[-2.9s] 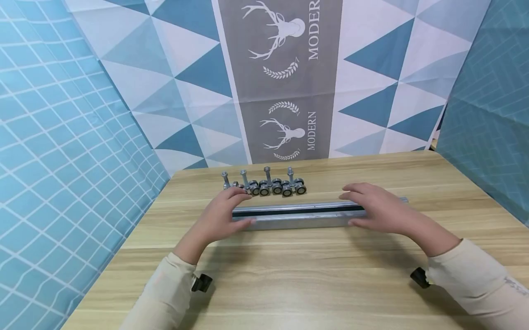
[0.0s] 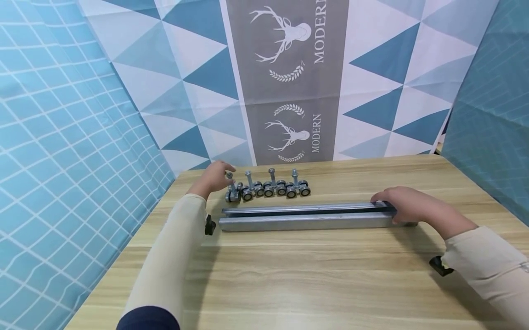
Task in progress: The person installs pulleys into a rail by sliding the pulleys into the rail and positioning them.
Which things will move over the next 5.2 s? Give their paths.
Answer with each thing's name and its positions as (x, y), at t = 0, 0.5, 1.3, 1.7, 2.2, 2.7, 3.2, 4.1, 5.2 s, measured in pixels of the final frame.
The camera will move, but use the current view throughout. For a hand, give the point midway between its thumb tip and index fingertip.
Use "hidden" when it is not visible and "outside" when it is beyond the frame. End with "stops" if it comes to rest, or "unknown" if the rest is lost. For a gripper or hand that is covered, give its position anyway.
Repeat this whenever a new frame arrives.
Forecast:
four-wheel metal pulley with bolt: (234, 192) (235, 191) (230, 192) (223, 198) (211, 206) (207, 216) (211, 220) (210, 217) (215, 221)
left hand: (229, 176) (228, 176) (222, 178) (214, 186) (203, 196) (196, 205) (196, 210) (192, 207) (199, 208)

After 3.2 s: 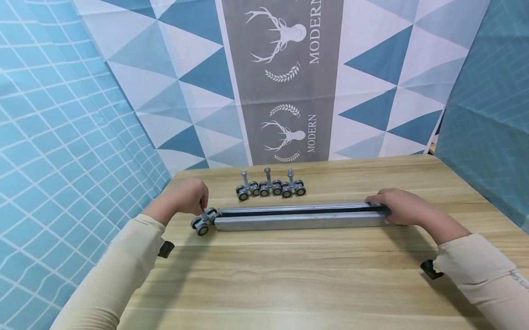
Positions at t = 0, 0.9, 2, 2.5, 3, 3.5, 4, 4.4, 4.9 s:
four-wheel metal pulley with bolt: (204, 219) (203, 216) (208, 219) (213, 219) (219, 216) (224, 214) (233, 214) (239, 213) (246, 213)
left hand: (192, 210) (188, 207) (195, 208) (203, 208) (209, 207) (212, 206) (220, 203) (228, 206) (235, 202)

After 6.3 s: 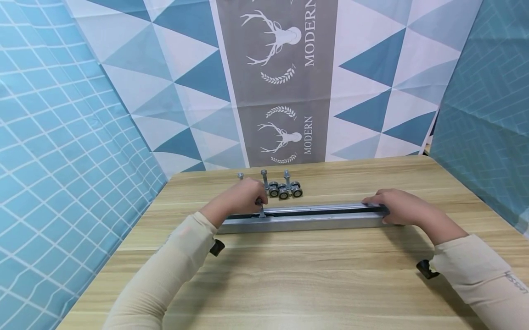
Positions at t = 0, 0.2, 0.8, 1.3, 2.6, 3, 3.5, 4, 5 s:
four-wheel metal pulley with bolt: (262, 214) (264, 214) (269, 214) (274, 213) (290, 213) (295, 213) (302, 213) (308, 212) (323, 212)
left hand: (250, 203) (255, 205) (260, 204) (267, 205) (285, 204) (291, 204) (302, 202) (310, 202) (324, 201)

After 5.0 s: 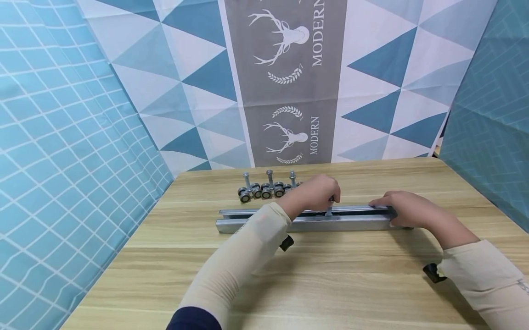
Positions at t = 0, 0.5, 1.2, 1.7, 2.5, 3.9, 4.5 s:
four-wheel metal pulley with bolt: (329, 213) (335, 213) (344, 212) (349, 213) (356, 213) (376, 212) (383, 212)
left hand: (330, 202) (337, 201) (346, 202) (348, 201) (355, 200) (383, 202) (388, 202)
right hand: (378, 218) (379, 217) (385, 216) (394, 216) (398, 213) stops

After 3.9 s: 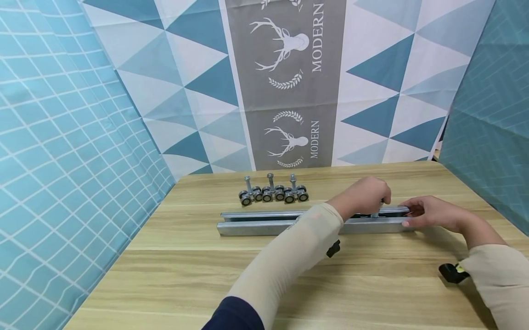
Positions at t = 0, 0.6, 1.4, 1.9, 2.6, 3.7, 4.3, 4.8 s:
four-wheel metal pulley with bolt: (375, 214) (383, 214) (391, 209) (387, 210) stops
left hand: (382, 204) (387, 205) (394, 209) (382, 206) (354, 212) (282, 203) (251, 192) (241, 182)
right hand: (398, 217) (399, 218) (390, 213) (386, 219) stops

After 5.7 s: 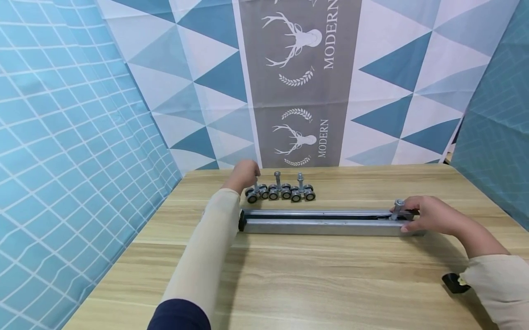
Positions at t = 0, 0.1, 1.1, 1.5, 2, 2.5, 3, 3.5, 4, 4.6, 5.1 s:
four-wheel metal pulley with bolt: (256, 192) (256, 191) (246, 194) (237, 194) (221, 197) (210, 206) (211, 216) (211, 221) (217, 220) (222, 219) (227, 219)
left hand: (252, 177) (252, 177) (237, 181) (224, 178) (211, 184) (197, 192) (198, 204) (198, 208) (205, 209) (211, 208) (213, 207)

